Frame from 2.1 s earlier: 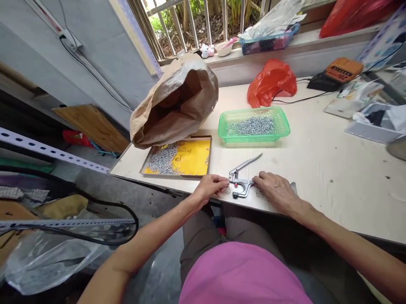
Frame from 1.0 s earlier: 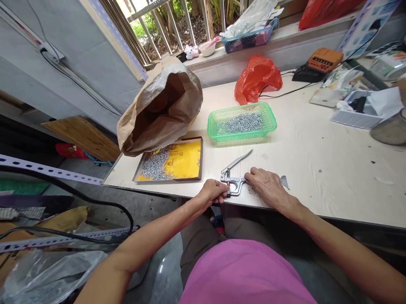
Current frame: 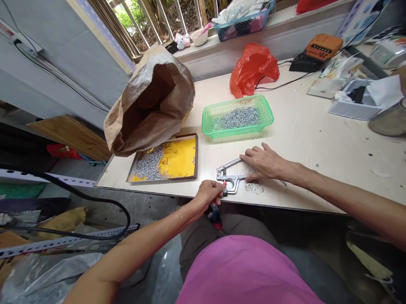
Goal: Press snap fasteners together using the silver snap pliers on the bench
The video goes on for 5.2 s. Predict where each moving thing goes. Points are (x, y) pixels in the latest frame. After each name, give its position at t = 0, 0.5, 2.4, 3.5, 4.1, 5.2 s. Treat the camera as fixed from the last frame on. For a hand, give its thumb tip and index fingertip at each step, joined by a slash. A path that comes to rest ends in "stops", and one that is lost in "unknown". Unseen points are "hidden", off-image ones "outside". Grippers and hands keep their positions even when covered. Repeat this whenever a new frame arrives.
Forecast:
silver snap pliers: (235, 176) (242, 172) (226, 181) (232, 180) stops
left hand: (227, 186)/(224, 192) (241, 184)/(240, 164) (243, 199)/(245, 193) (214, 183)/(215, 184) (223, 186)/(221, 191) (225, 191)/(219, 197)
right hand: (246, 180)/(243, 161) (248, 181)/(245, 164) (211, 154)/(211, 154) (247, 184)/(244, 186) (252, 183)/(245, 186) (246, 185)/(243, 183)

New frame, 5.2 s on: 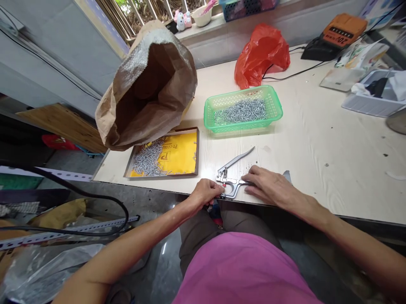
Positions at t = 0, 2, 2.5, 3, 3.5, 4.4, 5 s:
silver snap pliers: (233, 180) hidden hidden (242, 175) (244, 172) (237, 180) (231, 176)

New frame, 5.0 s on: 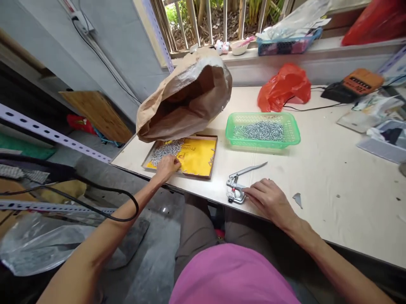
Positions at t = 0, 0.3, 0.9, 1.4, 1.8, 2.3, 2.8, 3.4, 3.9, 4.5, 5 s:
silver snap pliers: (242, 185) (241, 182) (240, 188) (245, 188) (246, 187) (245, 185) (244, 186) (245, 186) (246, 187) (251, 183) (251, 191)
left hand: (178, 164)/(178, 165) (180, 156)/(180, 157) (221, 189)/(221, 189) (234, 190)/(231, 194) (237, 191)/(231, 197) (236, 194)/(230, 198) (237, 196)/(229, 200) (238, 195)/(228, 200) (236, 193)/(231, 193) (253, 195)/(253, 181) (260, 199)/(254, 194)
right hand: (248, 193)/(246, 192) (233, 190)/(241, 194) (238, 174)/(242, 177) (261, 159)/(262, 151) (262, 195)/(258, 191) (265, 193)/(259, 193) (256, 196)/(251, 167) (256, 194)/(254, 173) (257, 194)/(259, 180) (261, 194)/(261, 183) unknown

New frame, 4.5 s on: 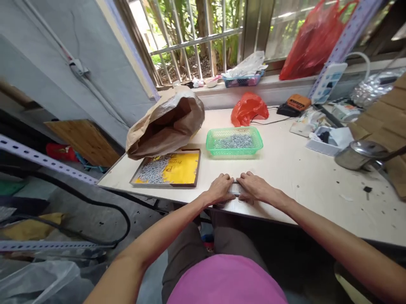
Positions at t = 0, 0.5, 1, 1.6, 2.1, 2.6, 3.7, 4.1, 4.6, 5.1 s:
silver snap pliers: (235, 187) (236, 196) (227, 195) (229, 194) (222, 190) (223, 192) (228, 191) stops
left hand: (237, 198)/(235, 185) (244, 201)/(239, 198) (235, 204)/(239, 199) (245, 224)/(246, 215) (209, 198)/(213, 197) (174, 186)/(174, 187) (217, 192)/(216, 196) (218, 195)/(215, 200) (218, 197)/(211, 201) (219, 198)/(211, 202)

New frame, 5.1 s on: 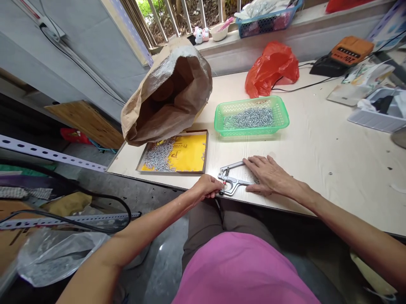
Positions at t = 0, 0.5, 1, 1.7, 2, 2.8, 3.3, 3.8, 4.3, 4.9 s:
silver snap pliers: (236, 178) (237, 175) (244, 173) (235, 171) (233, 173) (233, 174) (233, 179) stops
left hand: (228, 186)/(219, 191) (235, 185)/(234, 176) (244, 181)/(242, 170) (254, 184)/(255, 174) (258, 188)/(258, 181) (229, 186)/(232, 186) (167, 159)/(169, 161) (169, 158)/(171, 160) (173, 161)/(172, 162) (168, 161)/(169, 164)
right hand: (246, 187)/(242, 160) (247, 184)/(241, 163) (250, 178)/(250, 170) (253, 168)/(247, 160) (249, 153)/(250, 154) (215, 143)/(215, 141) (239, 172)/(236, 164) (199, 161)/(199, 160) (169, 158)/(173, 159) (180, 160)/(178, 159)

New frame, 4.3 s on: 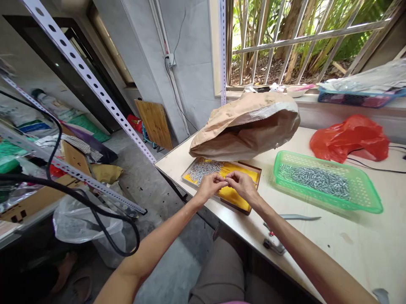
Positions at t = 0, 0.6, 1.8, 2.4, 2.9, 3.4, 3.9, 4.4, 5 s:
silver snap pliers: (284, 234) (284, 234) (285, 229) (283, 229) (284, 229) (284, 228) (297, 232) (300, 236) (302, 232)
left hand: (229, 183)/(225, 183) (226, 181)/(222, 184) (273, 235)/(267, 235) (276, 237)/(270, 237) (281, 240)/(269, 238) (279, 238)/(269, 239) (299, 247)/(302, 230) (307, 248)/(303, 233) (307, 244)/(307, 232)
right hand: (226, 179)/(227, 181) (232, 184)/(229, 182) (324, 260)/(309, 251) (307, 252)/(303, 213) (308, 250)/(304, 216) (307, 249)/(306, 224) (309, 249)/(309, 231) (314, 248)/(314, 242) (315, 245)/(316, 237)

